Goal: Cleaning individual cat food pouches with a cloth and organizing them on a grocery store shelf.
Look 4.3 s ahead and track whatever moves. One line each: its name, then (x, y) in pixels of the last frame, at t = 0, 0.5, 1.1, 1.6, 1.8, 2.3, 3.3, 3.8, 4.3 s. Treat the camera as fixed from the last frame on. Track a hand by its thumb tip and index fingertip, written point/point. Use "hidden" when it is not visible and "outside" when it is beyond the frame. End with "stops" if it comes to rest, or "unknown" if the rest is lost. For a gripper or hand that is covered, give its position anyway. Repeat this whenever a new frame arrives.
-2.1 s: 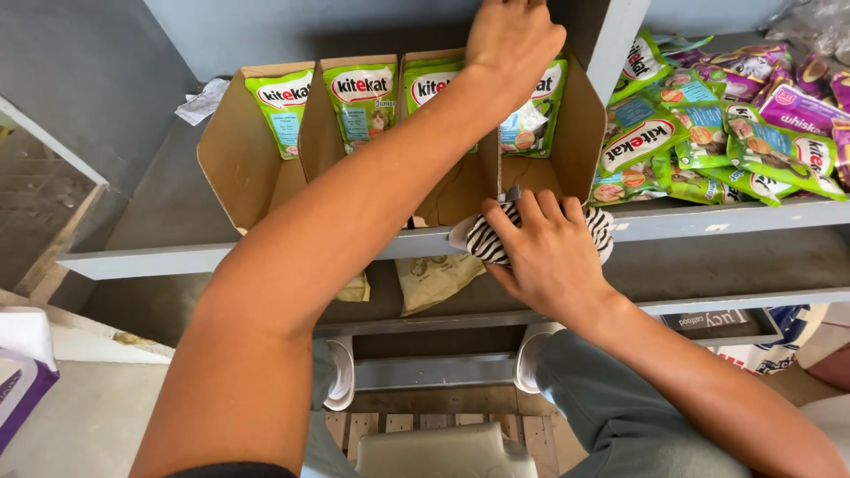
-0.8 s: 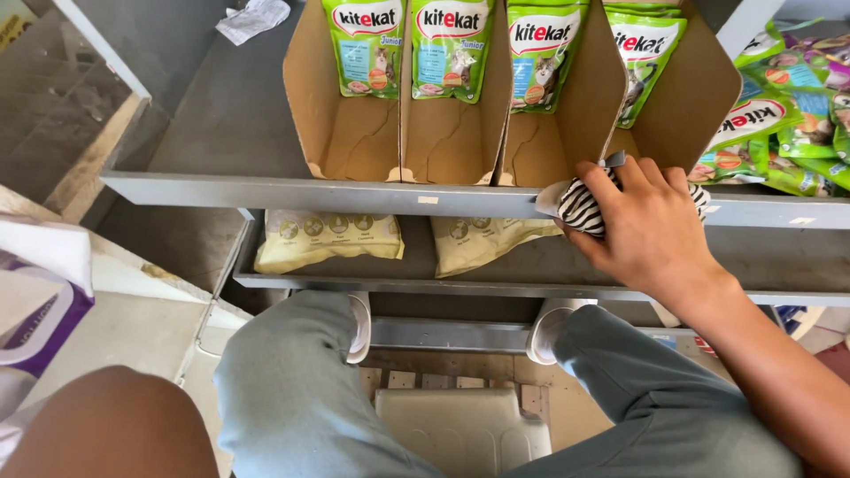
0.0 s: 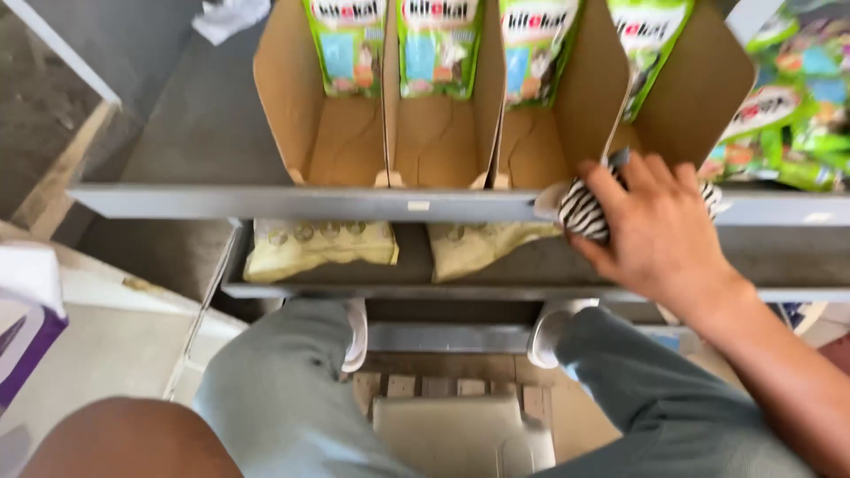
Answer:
zebra-striped cloth: (600, 206) (601, 197) (603, 208) (621, 207) (671, 197) (656, 371) (683, 387) (680, 356) (680, 154)
green Kitekat cat food pouch: hidden hidden hidden hidden hidden hidden hidden outside (535, 153)
left hand: (303, 322)/(298, 315) (281, 329)/(277, 321) (268, 345)/(266, 338) (394, 412)/(392, 394) (472, 373)/(478, 352) outside outside outside (497, 144)/(525, 110)
right hand: (576, 230)/(588, 165) (573, 233)/(581, 168) (574, 233)/(589, 175) (595, 235)/(606, 166) (640, 239)/(691, 163) (636, 428)/(592, 365) (640, 456)/(604, 398) (671, 388)/(640, 330) (658, 176)/(681, 89)

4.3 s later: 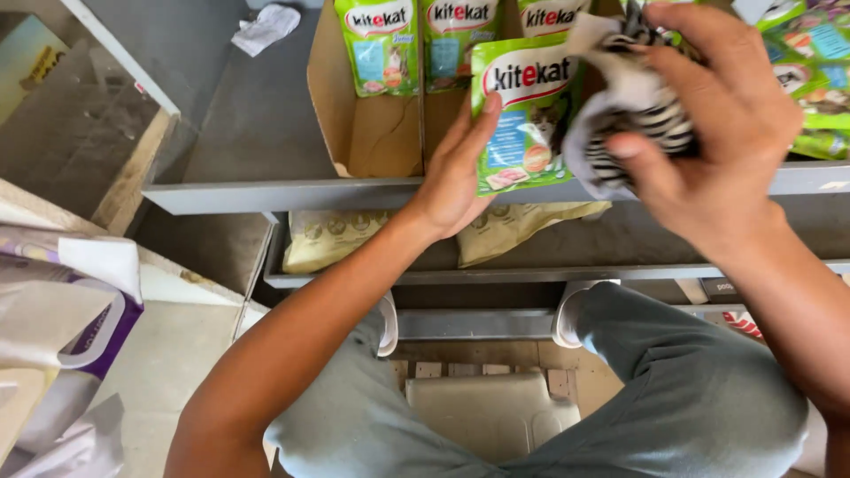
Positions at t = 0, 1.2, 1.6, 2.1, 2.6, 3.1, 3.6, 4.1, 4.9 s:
zebra-striped cloth: (635, 106) (555, 168) (591, 144) (560, 171) (586, 142) (571, 138) (548, 163) (573, 159) (580, 142)
green Kitekat cat food pouch: (525, 113) (578, 135) (576, 151) (577, 147) (568, 148) (555, 153) (567, 143) (561, 132) (561, 151)
left hand: (488, 103)/(519, 73) (481, 108)/(573, 115) (483, 110)/(594, 121) (478, 109)/(581, 114) (471, 107)/(584, 117) (475, 112)/(572, 113) (474, 110)/(566, 109) (455, 104)/(562, 107) (466, 107)/(568, 126)
right hand: (612, 123)/(643, 49) (521, 225)/(517, 159) (550, 195)/(577, 116) (540, 227)/(536, 152) (550, 178)/(581, 103) (538, 206)/(539, 132) (525, 224)/(518, 152) (541, 191)/(567, 115) (544, 187)/(557, 113)

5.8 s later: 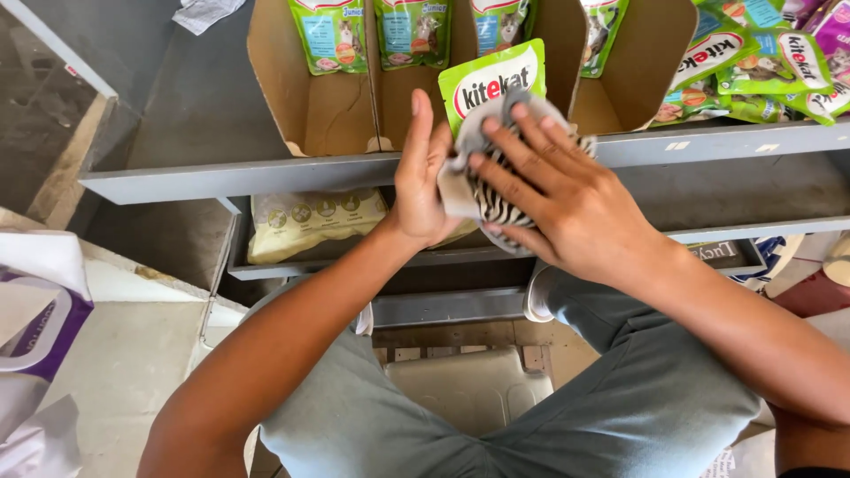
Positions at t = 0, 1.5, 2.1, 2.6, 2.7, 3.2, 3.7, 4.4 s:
zebra-striped cloth: (511, 173) (511, 164) (526, 145) (494, 185) (518, 158) (508, 173) (526, 149) (530, 141)
green Kitekat cat food pouch: (501, 119) (501, 130) (507, 129) (491, 113) (488, 111) (498, 115) (508, 146) (505, 142)
left hand: (407, 100)/(502, 101) (401, 101)/(508, 107) (424, 87)/(515, 80) (440, 86)/(509, 88) (437, 91)/(498, 81) (446, 99)/(522, 104) (433, 102)/(520, 105) (424, 94)/(523, 104)
right hand: (497, 216)/(485, 144) (488, 195)/(502, 126) (510, 181)/(518, 115) (478, 238)/(467, 179) (492, 212)/(489, 151) (491, 222)/(486, 155) (506, 215)/(491, 148) (507, 180)/(516, 110)

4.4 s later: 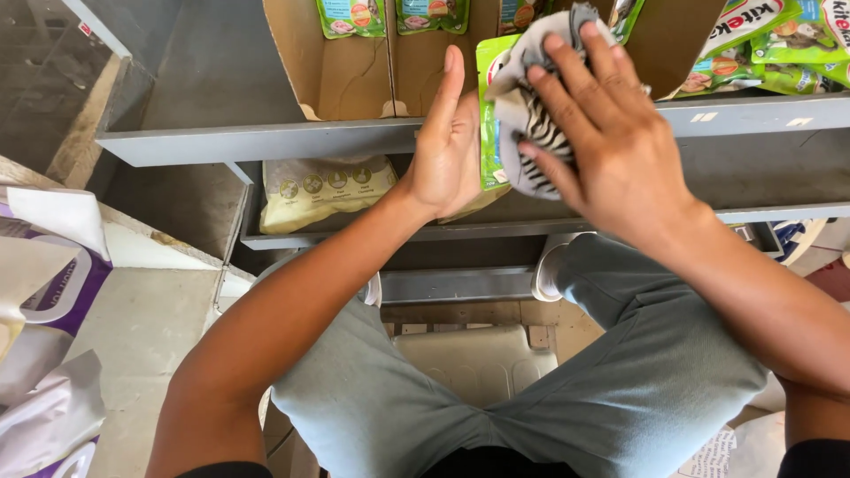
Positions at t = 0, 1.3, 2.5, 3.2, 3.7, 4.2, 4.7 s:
zebra-striped cloth: (551, 109) (528, 148) (537, 129) (571, 108) (558, 157) (609, 124) (575, 158)
green Kitekat cat food pouch: (525, 110) (486, 72) (473, 67) (483, 76) (575, 116) (582, 148) (600, 138)
left hand: (443, 57)/(545, 70) (430, 46)/(513, 37) (406, 39)/(495, 26) (427, 42)/(502, 30) (494, 68)/(607, 96) (489, 83)/(627, 89) (490, 82)/(599, 113)
right hand: (525, 150)/(538, 76) (506, 188)/(509, 123) (519, 182)/(511, 123) (548, 149)/(557, 87) (538, 215)/(540, 137) (559, 179)/(586, 96) (552, 207)/(543, 146)

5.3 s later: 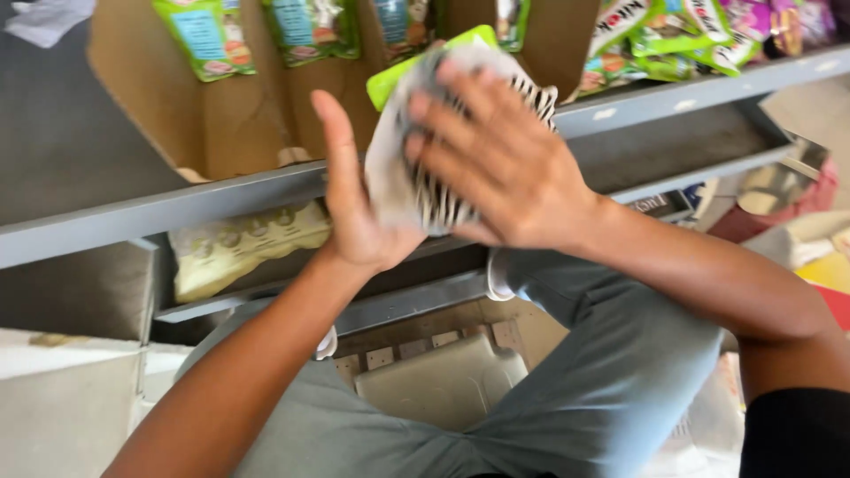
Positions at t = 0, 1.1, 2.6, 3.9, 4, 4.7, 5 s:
zebra-striped cloth: (449, 139) (438, 123) (413, 159) (418, 136) (406, 130) (426, 104) (425, 103)
green Kitekat cat food pouch: (438, 117) (412, 117) (404, 106) (404, 90) (407, 96) (401, 110) (399, 109)
left hand: (306, 107)/(446, 79) (293, 86)/(424, 70) (300, 77)/(410, 74) (325, 77)/(423, 77) (278, 79)/(411, 55) (276, 86)/(406, 61) (284, 90)/(404, 76)
right hand: (436, 199)/(429, 116) (424, 162)/(423, 76) (428, 222)/(374, 177) (390, 229)/(380, 139) (393, 211)/(376, 122) (400, 144)/(401, 64) (401, 155)/(401, 69)

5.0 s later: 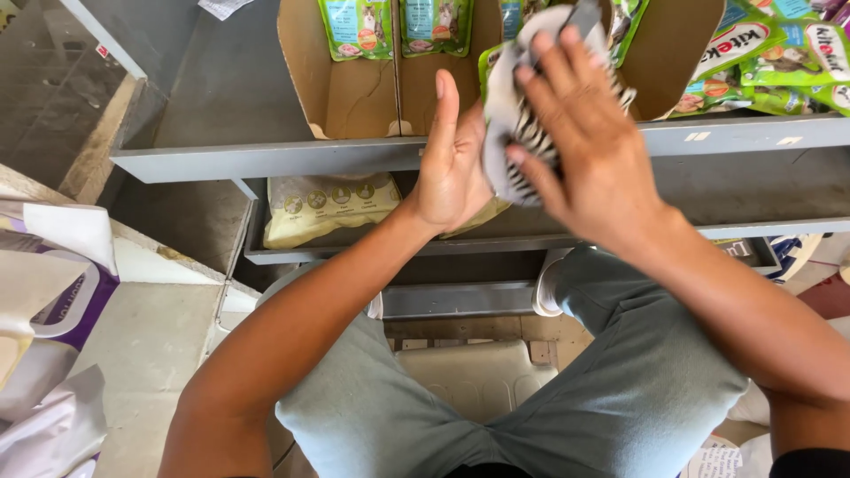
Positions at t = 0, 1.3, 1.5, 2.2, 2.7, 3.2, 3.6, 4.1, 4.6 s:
zebra-striped cloth: (545, 109) (510, 159) (533, 128) (508, 182) (528, 131) (523, 142) (542, 131) (518, 147) (525, 131)
green Kitekat cat food pouch: (518, 113) (513, 90) (519, 93) (500, 95) (502, 91) (484, 79) (471, 79) (504, 85) (517, 118)
left hand: (432, 84)/(528, 87) (411, 73)/(514, 79) (423, 77)/(521, 69) (452, 76)/(517, 77) (457, 76)/(514, 63) (433, 59)/(509, 46) (410, 50)/(500, 40) (436, 68)/(510, 60) (445, 92)/(536, 85)
right hand: (512, 151)/(532, 79) (486, 214)/(474, 145) (499, 174)/(506, 99) (489, 234)/(470, 176) (506, 185)/(502, 118) (510, 186)/(501, 128) (527, 191)/(509, 132) (525, 209)/(504, 146) (503, 180)/(519, 85)

